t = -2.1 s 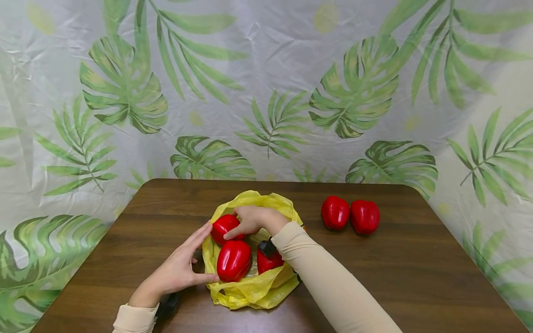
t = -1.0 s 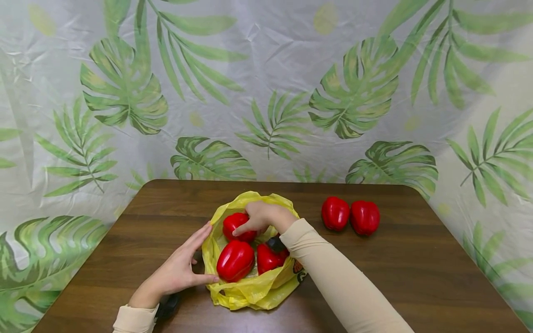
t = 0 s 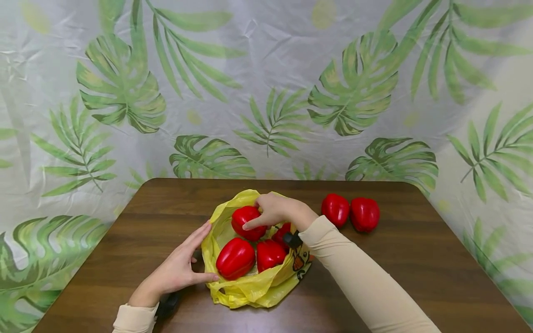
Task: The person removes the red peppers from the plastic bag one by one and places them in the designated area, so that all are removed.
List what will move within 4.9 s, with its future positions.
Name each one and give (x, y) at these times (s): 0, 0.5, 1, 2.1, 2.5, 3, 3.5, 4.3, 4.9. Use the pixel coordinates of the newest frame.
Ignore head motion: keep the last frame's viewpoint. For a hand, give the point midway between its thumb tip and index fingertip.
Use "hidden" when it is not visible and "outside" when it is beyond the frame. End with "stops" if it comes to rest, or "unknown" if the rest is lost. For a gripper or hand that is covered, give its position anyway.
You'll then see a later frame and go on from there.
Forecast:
red bell pepper: (248, 223) (254, 219) (261, 214) (293, 209) (308, 210) (326, 210) (344, 204) (365, 197) (380, 199)
right hand: (254, 221) (260, 212) (268, 209) (301, 204) (317, 205) (335, 204) (352, 199) (374, 194) (389, 194)

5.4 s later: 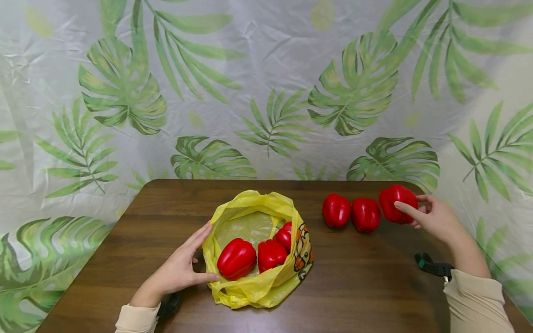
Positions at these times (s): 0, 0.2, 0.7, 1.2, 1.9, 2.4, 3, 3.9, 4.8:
red bell pepper: (398, 203) (400, 207) (401, 215) (397, 219) (395, 219) stops
right hand: (408, 200) (410, 203) (409, 210) (406, 213) (402, 213) (401, 212) (404, 210) (389, 194) (349, 193)

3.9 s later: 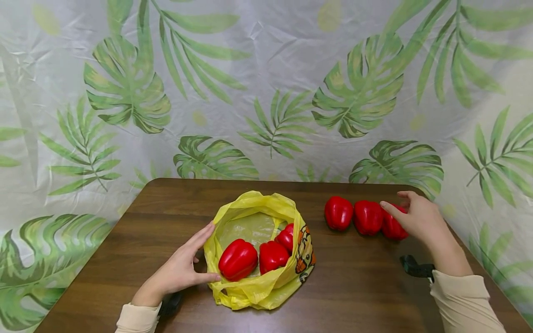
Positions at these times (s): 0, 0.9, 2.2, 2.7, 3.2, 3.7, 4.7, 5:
right hand: (393, 197) (352, 195) (302, 211) (286, 216) (274, 217) (264, 221) (244, 239) (240, 243)

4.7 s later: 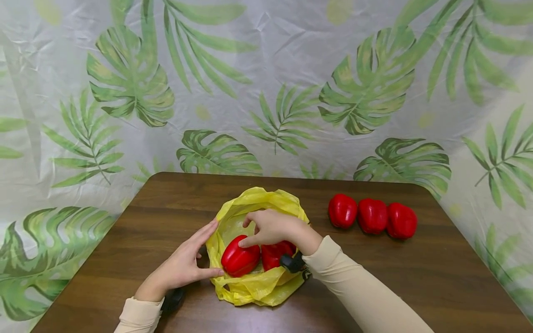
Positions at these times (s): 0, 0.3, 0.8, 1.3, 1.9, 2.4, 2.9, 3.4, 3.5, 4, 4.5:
red bell pepper: (240, 256) (240, 256) (240, 254) (241, 245) (243, 243) (243, 246) (243, 245) (241, 247) (241, 248) (243, 245) (247, 240)
right hand: (247, 236) (243, 240) (241, 241) (243, 234) (243, 233) (247, 224) (247, 229) (244, 234) (244, 234) (246, 231) (250, 228)

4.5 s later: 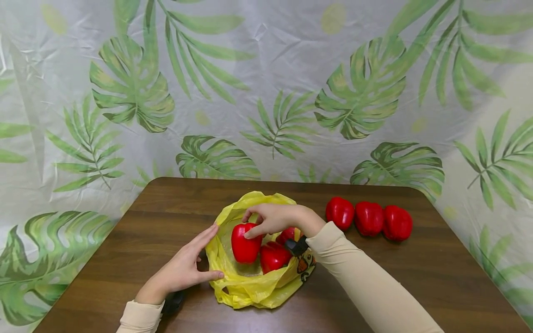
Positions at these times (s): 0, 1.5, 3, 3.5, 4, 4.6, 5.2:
red bell pepper: (246, 242) (290, 229) (334, 243) (337, 247) (341, 248) stops
right hand: (249, 230) (293, 214) (337, 229) (339, 232) (342, 234) stops

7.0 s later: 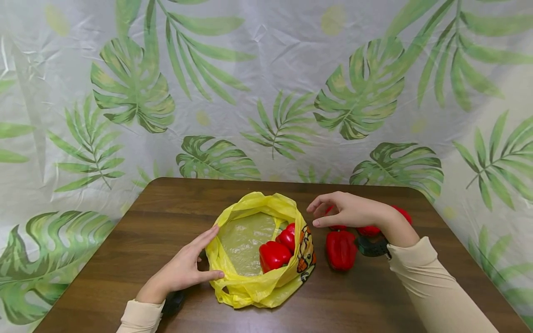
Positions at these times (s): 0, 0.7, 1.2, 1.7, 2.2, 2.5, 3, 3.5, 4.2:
red bell pepper: (274, 257) (274, 257) (274, 257) (274, 257) (273, 257) (272, 257) (272, 258) (268, 257) (262, 250)
right hand: (314, 220) (282, 238) (274, 245) (274, 248) (275, 249) (274, 250) (274, 254) (268, 251) (261, 242)

